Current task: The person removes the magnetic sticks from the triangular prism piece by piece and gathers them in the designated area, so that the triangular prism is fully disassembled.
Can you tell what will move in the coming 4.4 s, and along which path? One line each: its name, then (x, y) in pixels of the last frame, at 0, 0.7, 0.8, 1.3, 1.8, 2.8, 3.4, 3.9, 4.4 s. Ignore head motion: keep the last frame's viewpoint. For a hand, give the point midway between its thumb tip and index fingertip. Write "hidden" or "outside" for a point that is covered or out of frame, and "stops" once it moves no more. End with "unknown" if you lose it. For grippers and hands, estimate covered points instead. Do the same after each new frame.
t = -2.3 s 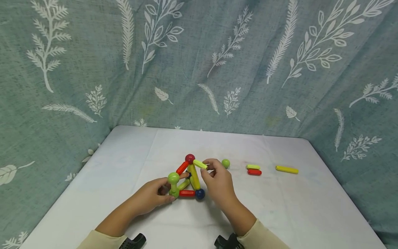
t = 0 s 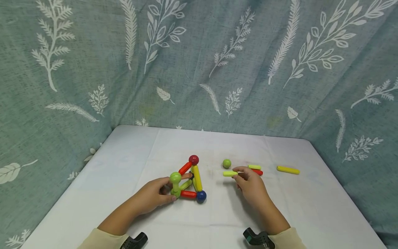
short lime magnetic stick: (231, 174) (248, 175) (250, 175) (256, 176) stops
right hand: (225, 173) (242, 174) (244, 174) (251, 175) (253, 176) (258, 172) (235, 174) (213, 181) (194, 182)

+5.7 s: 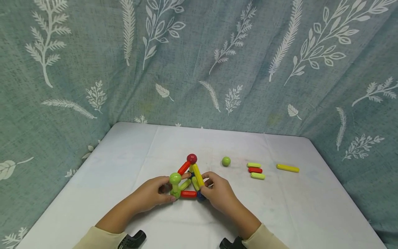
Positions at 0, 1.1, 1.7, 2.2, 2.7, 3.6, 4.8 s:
long yellow magnetic stick: (198, 176) (201, 173) (201, 177) (217, 172) (242, 166) (282, 170) (289, 175)
right hand: (194, 183) (197, 178) (198, 180) (215, 173) (240, 167) (280, 171) (293, 172)

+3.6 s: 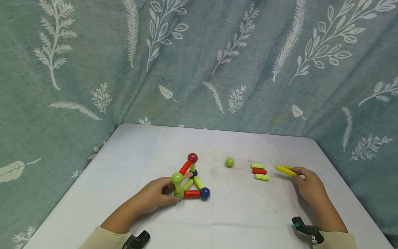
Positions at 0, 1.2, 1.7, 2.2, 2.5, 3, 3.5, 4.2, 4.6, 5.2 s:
magnetic stick-and-ball structure: (187, 177) (186, 177) (187, 177) (186, 177) (186, 177) (186, 177) (186, 177) (182, 179) stops
long yellow magnetic stick: (287, 171) (294, 176) stops
dark blue magnetic ball: (205, 193) (205, 193) (205, 193) (205, 193) (205, 193) (205, 193) (210, 186) (212, 185) (213, 188) (214, 189)
short red magnetic stick: (192, 194) (192, 194) (192, 194) (192, 194) (192, 194) (192, 193) (197, 191) (200, 190) (201, 191) (202, 192)
left hand: (173, 194) (173, 193) (173, 192) (173, 193) (172, 193) (172, 193) (171, 190) (164, 183) (162, 190) (163, 190)
right hand: (284, 172) (297, 173) (271, 166) (229, 179) (208, 189) (190, 195) (196, 188) (198, 187) (199, 189) (199, 190)

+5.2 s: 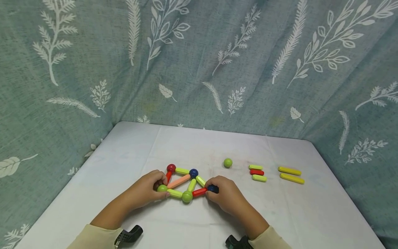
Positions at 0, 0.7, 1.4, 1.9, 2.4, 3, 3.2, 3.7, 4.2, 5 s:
dark blue magnetic ball: (213, 189) (214, 182) (224, 159) (221, 163) stops
short red magnetic stick: (200, 192) (200, 192) (200, 192) (200, 192) (200, 192) (200, 192) (201, 193) (201, 195) (201, 194) (217, 194)
right hand: (197, 190) (201, 182) (215, 158) (212, 162) (212, 160) (197, 186) (196, 191) (197, 195) (197, 194) (212, 193)

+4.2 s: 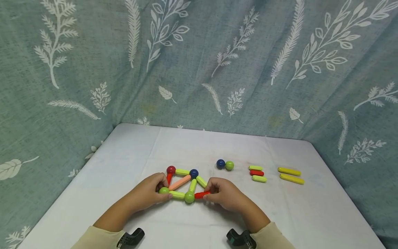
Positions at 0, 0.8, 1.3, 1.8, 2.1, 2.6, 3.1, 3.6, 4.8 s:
short red magnetic stick: (201, 195) (217, 195) (246, 191) (262, 188) (264, 186) stops
short lime magnetic stick: (201, 182) (201, 182) (201, 182) (201, 182) (201, 182) (201, 182) (201, 182) (201, 182) (205, 174)
right hand: (197, 195) (212, 194) (239, 190) (256, 187) (258, 186) (258, 182) (234, 181) (200, 187) (198, 173)

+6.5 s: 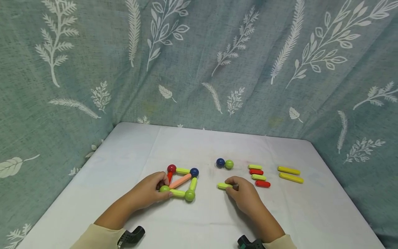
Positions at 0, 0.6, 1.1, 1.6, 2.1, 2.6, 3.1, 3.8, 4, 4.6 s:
short lime magnetic stick: (225, 186) (251, 191) (262, 191) stops
short lime magnetic stick: (193, 185) (193, 185) (193, 185) (193, 185) (193, 185) (193, 185) (193, 185) (193, 187) (197, 191) (201, 193)
right hand: (217, 186) (243, 190) (254, 190) (254, 187) (240, 187) (214, 198) (195, 188) (185, 190) (185, 193) (188, 194)

